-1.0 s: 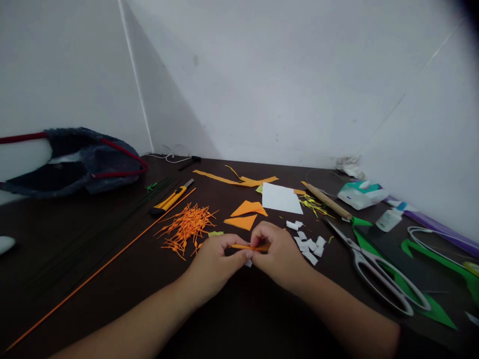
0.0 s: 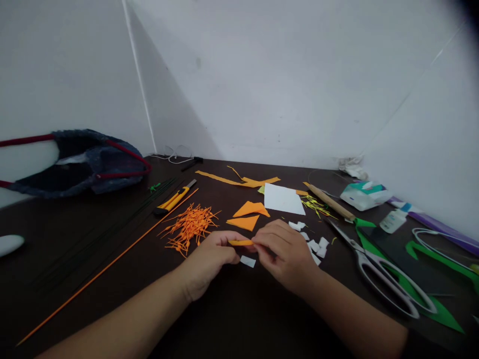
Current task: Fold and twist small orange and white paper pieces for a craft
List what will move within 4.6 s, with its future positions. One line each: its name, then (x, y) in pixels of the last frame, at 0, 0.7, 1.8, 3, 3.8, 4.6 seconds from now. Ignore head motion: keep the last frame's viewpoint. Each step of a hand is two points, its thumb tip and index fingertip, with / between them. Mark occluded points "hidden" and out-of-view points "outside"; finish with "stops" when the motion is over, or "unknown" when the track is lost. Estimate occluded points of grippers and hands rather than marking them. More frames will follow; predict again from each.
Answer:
orange paper piece for twisting: (244, 243) (253, 248) (248, 250) (247, 251) (250, 250) (253, 240)
left hand: (240, 260)/(256, 247) (252, 252)/(252, 257) (246, 253)/(246, 257) (251, 257)/(251, 247) (250, 250)/(251, 264) (253, 245)/(249, 254)
right hand: (261, 244)/(252, 248) (256, 249)/(252, 251) (255, 251)/(253, 254) (257, 251)/(251, 253) (260, 250)/(253, 255) (255, 246)/(246, 235)

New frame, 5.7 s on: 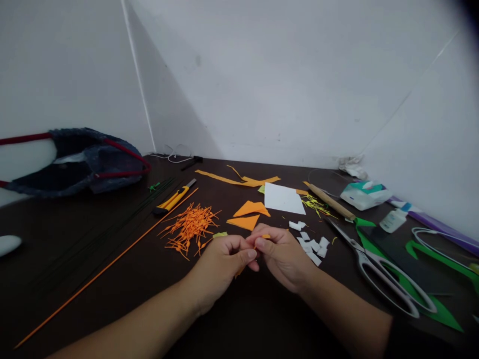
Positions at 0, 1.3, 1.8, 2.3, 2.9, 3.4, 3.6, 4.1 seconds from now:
orange paper piece for twisting: (252, 249) (248, 254) (252, 253) (251, 252) (250, 251) (253, 249) (257, 245) (262, 243)
left hand: (256, 250)/(256, 266) (256, 263)/(243, 260) (258, 265)/(246, 263) (255, 259)/(244, 261) (257, 258)/(243, 260) (256, 256)/(246, 261) (251, 256)/(243, 261) (252, 256)/(240, 257)
right hand: (258, 243)/(256, 243) (255, 239)/(251, 241) (254, 241)/(263, 245) (254, 238)/(263, 245) (254, 242)/(253, 242) (251, 237)/(263, 246) (263, 226)/(273, 240) (264, 242)/(253, 243)

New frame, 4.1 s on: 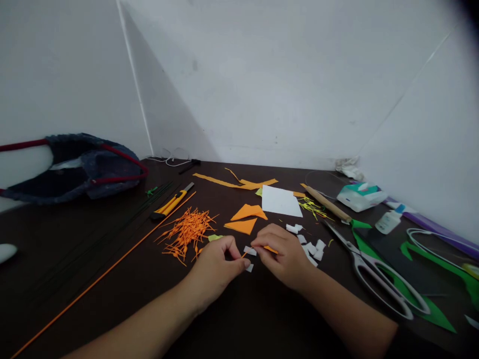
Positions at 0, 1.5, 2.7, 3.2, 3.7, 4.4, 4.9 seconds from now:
orange paper piece for twisting: (258, 248) (237, 268) (250, 270) (253, 261) (255, 258) (256, 256) (259, 258)
left hand: (248, 261)/(237, 263) (250, 249)/(249, 263) (258, 261)/(258, 276) (257, 260)/(258, 275) (257, 262)/(259, 275) (256, 262)/(258, 280) (257, 266)/(252, 283)
right hand: (260, 248)/(249, 248) (250, 245)/(252, 245) (254, 246)/(266, 255) (255, 242)/(265, 252) (260, 245)/(262, 247) (260, 245)/(259, 245) (258, 238)/(275, 253)

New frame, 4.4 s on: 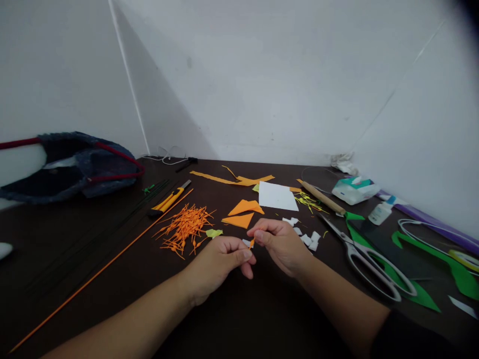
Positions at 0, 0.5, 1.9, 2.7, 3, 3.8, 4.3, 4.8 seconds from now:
orange paper piece for twisting: (251, 245) (255, 247) (252, 243) (248, 246) (245, 249) (248, 242) (247, 242) (244, 238)
left hand: (252, 251)/(254, 267) (253, 255)/(248, 271) (252, 249)/(253, 258) (247, 250)/(245, 265) (241, 247)/(239, 261) (238, 244)/(232, 257) (243, 240)/(246, 255) (240, 237)/(242, 252)
right hand: (255, 235)/(254, 235) (253, 229)/(270, 242) (254, 228)/(265, 244) (248, 241)/(254, 249) (246, 239)/(254, 250) (252, 229)/(259, 247) (252, 228)/(256, 246) (251, 233)/(252, 241)

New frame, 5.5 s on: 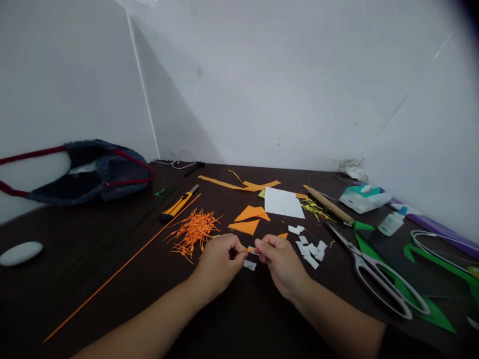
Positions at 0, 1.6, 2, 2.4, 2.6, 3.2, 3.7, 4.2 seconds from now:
orange paper piece for twisting: (251, 250) (219, 225) hidden hidden hidden hidden hidden hidden
small white paper scrap: (253, 250) (253, 250) (253, 250) (253, 250) (253, 250) (243, 247) stops
left hand: (244, 253)/(243, 261) (215, 229)/(212, 235) (200, 230)/(196, 234) (232, 249)/(240, 247) (246, 279)/(255, 275) (241, 252)/(246, 244) (238, 242)/(242, 248) (241, 249)/(248, 252)

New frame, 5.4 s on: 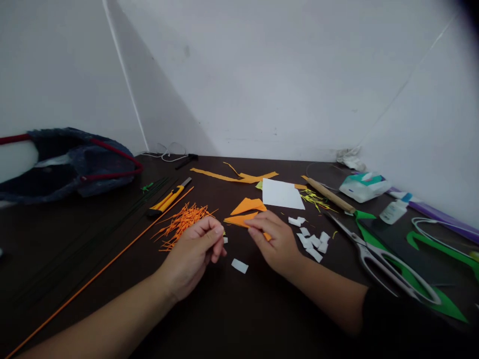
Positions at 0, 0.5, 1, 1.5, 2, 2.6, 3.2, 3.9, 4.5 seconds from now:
small white paper rectangle: (239, 265) (239, 265) (238, 266) (239, 246) (244, 264) stops
orange paper triangle: (267, 235) (267, 235) (267, 235) (267, 235) (267, 235) (271, 238) (256, 234) (237, 244) (238, 245)
left hand: (225, 226)/(220, 240) (214, 219)/(216, 232) (216, 222)/(203, 237) (234, 244)/(239, 246) (225, 235)/(226, 237) (223, 228)/(217, 245) (235, 247)/(238, 251) (237, 243)/(232, 253) (238, 244)/(232, 258)
right hand: (253, 230)/(243, 224) (257, 228)/(251, 229) (242, 268)/(234, 260) (244, 249)/(241, 247) (246, 254)/(241, 258) (280, 236)/(271, 237) (261, 232)/(259, 234) (242, 236)/(240, 237) (243, 238)/(241, 240)

